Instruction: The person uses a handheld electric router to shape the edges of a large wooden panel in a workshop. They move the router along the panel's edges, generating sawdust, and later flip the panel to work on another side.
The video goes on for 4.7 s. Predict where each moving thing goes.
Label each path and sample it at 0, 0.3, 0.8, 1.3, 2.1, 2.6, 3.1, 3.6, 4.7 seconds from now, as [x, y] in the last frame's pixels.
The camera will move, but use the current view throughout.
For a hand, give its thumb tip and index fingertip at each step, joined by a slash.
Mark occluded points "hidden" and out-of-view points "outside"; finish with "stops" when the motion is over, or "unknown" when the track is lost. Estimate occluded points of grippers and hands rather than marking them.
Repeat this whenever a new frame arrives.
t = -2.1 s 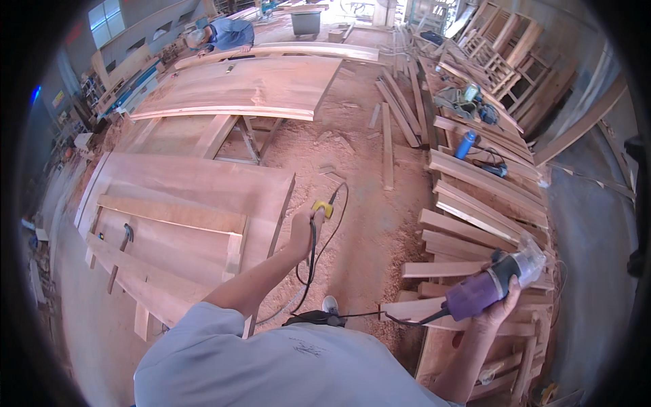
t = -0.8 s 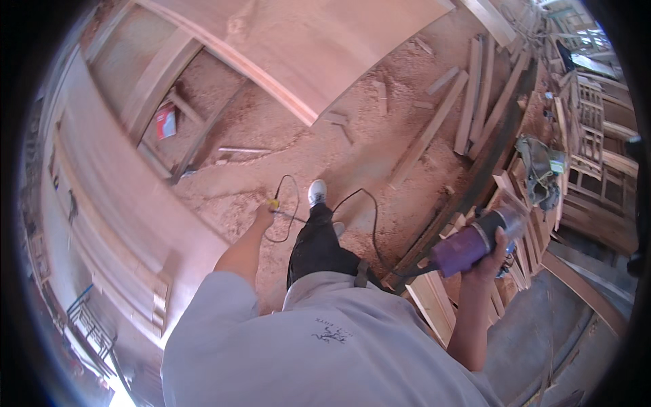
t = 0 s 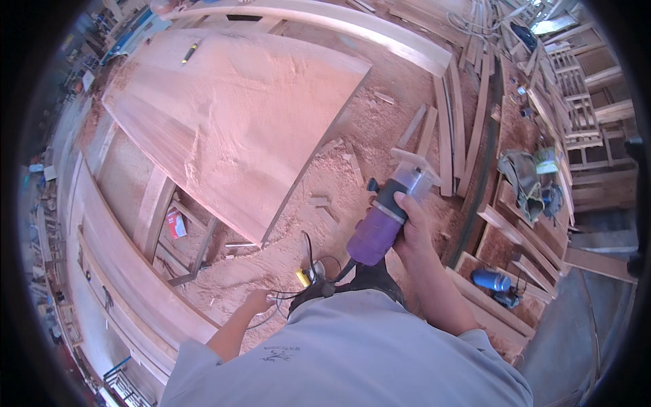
purple electric trim router: [392, 211] [417, 158] [392, 104] [333, 88] [354, 59] [386, 56] [379, 47] [364, 52] [367, 53]
left hand: [276, 301]/[273, 294] [377, 208]/[351, 185] [403, 146]/[368, 113] [346, 126]/[321, 103] [358, 72]/[340, 63] [358, 82]/[350, 75] [343, 146]/[341, 148] [339, 155]/[337, 155] [320, 155]/[318, 155]
right hand: [398, 194]/[387, 185] [421, 132]/[407, 137] [387, 82]/[383, 86] [318, 79]/[334, 75] [368, 74]/[353, 49] [370, 66]/[377, 50] [364, 55]/[379, 42] [350, 61]/[359, 47] [352, 63]/[365, 49]

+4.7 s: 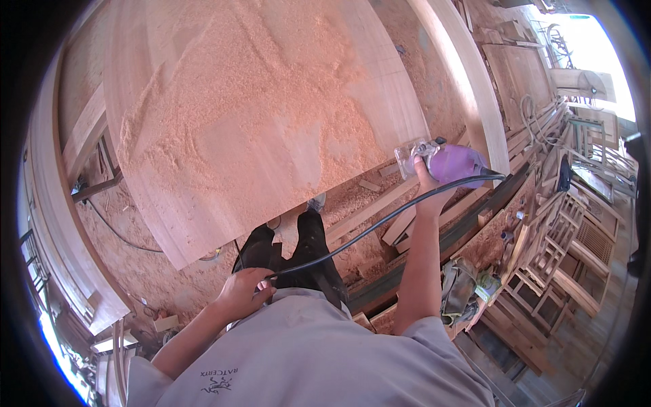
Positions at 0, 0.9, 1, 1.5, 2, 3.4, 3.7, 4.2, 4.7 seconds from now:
purple electric trim router: [446, 163] [451, 154] [456, 150] [482, 139] [490, 133] [495, 128] [498, 128] [499, 146] [488, 186]
left hand: [272, 291]/[271, 277] [427, 211]/[420, 162] [461, 187]/[450, 143] [485, 165]/[480, 141] [490, 156]/[487, 134] [502, 147]/[500, 131] [509, 146]/[505, 133] [506, 163]/[504, 140] [463, 222]/[471, 198]
right hand: [415, 157]/[449, 149] [425, 145]/[450, 135] [439, 144]/[459, 134] [471, 142]/[491, 132] [480, 136]/[500, 127] [487, 124]/[496, 118] [485, 125]/[497, 119] [482, 138]/[494, 131] [471, 172]/[491, 162]

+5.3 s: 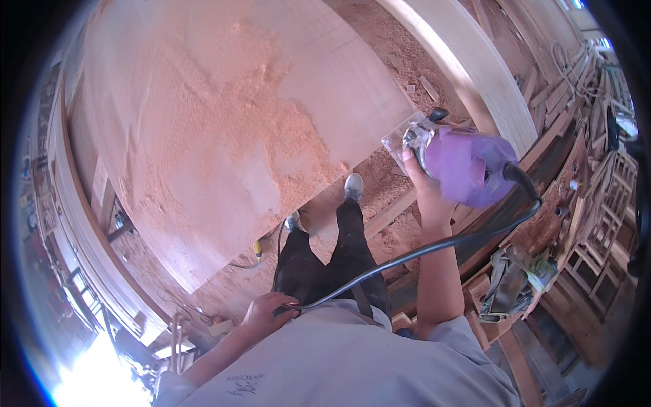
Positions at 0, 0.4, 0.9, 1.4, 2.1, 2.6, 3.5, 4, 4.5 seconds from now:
purple electric trim router: [458, 161] [416, 158] [382, 172] [370, 195] [298, 251] [233, 294] [197, 322] [197, 327] [187, 328]
left hand: [296, 315]/[295, 303] [278, 325]/[277, 314] [252, 340]/[250, 328] [251, 354]/[251, 343] [239, 360]/[238, 350] [221, 362]/[221, 354] [205, 365]/[205, 360] [207, 369]/[207, 366] [196, 362]/[197, 360]
right hand: [402, 150]/[433, 131] [364, 156]/[403, 134] [342, 173]/[383, 149] [326, 200]/[376, 175] [266, 246]/[303, 233] [216, 284]/[228, 277] [186, 314]/[191, 311] [187, 319]/[191, 317] [178, 319]/[181, 317]

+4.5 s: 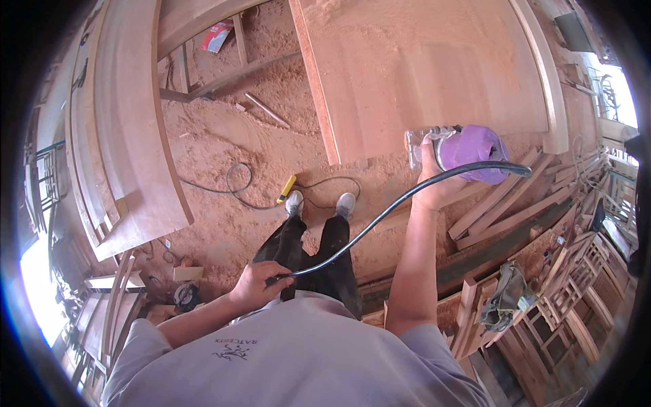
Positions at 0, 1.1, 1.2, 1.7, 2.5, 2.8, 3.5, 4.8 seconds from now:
purple electric trim router: [463, 153] [374, 176] [368, 177] [299, 258] [282, 276] [325, 204] [348, 171] [346, 161]
left hand: [291, 281]/[290, 276] [256, 292]/[256, 287] [254, 292]/[254, 287] [247, 318]/[247, 312] [313, 315]/[270, 267] [348, 247]/[326, 192] [347, 203]/[330, 142] [344, 173]/[335, 113]
right hand: [428, 138]/[462, 133] [327, 165]/[402, 161] [323, 167]/[392, 160] [261, 249]/[286, 235] [284, 265]/[310, 243] [323, 200]/[362, 176] [346, 158]/[380, 136] [334, 151]/[348, 138]

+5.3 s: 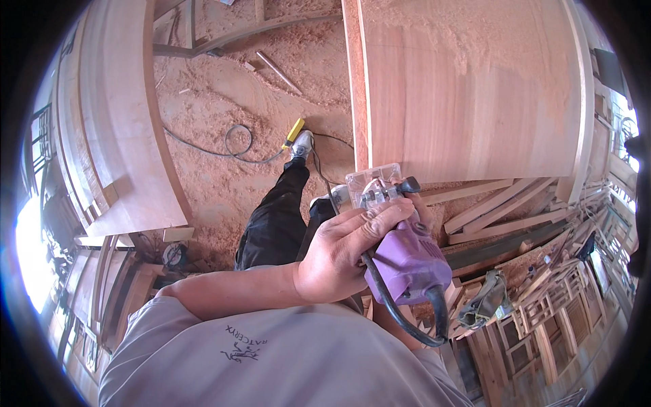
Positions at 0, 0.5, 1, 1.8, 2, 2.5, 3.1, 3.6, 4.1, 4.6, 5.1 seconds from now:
purple electric trim router: [399, 244] [399, 242] [396, 243] [395, 208] [395, 205] [399, 213] [388, 281] [382, 288] [389, 225] [381, 234] [386, 206]
left hand: [394, 267]/[409, 205] [393, 266]/[410, 202] [392, 264]/[409, 203] [380, 217]/[400, 160] [378, 219]/[397, 158] [381, 238]/[396, 184] [382, 294]/[394, 256] [372, 300]/[383, 265] [369, 246]/[389, 180] [357, 235]/[388, 176] [375, 214]/[392, 148]
right hand: [398, 220]/[406, 195] [398, 212]/[407, 188] [402, 208]/[412, 184] [380, 193]/[399, 172] [377, 177]/[397, 156] [374, 185]/[387, 156] [364, 263]/[380, 231] [368, 257]/[392, 230] [375, 205]/[403, 182] [357, 186]/[384, 165] [365, 183]/[390, 162]

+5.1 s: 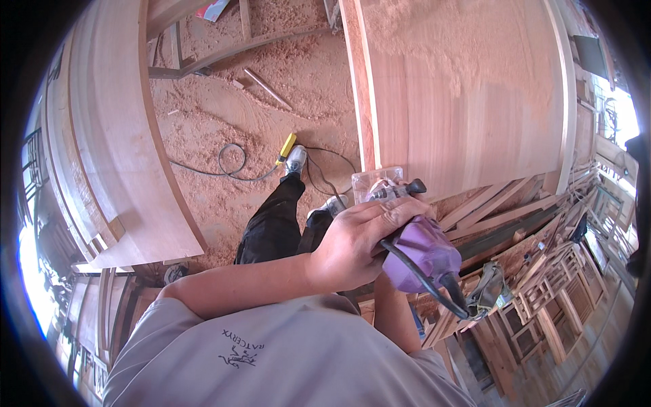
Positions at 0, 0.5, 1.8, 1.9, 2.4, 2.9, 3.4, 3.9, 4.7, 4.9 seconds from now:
purple electric trim router: [412, 240] [416, 220] [417, 115] [409, 78] outside outside outside outside hidden hidden
left hand: [407, 251]/[425, 205] [410, 240]/[438, 191] [243, 260]/[238, 232] [212, 232]/[205, 207] [112, 161]/[108, 149] [112, 139]/[107, 126] [112, 131]/[109, 118] [114, 125]/[110, 114] [111, 125]/[106, 114] [105, 145]/[97, 135]
right hand: [389, 219]/[406, 196] [382, 209]/[398, 186] [335, 127]/[376, 91] [326, 93]/[368, 57] [304, 2]/outside outside outside outside unknown

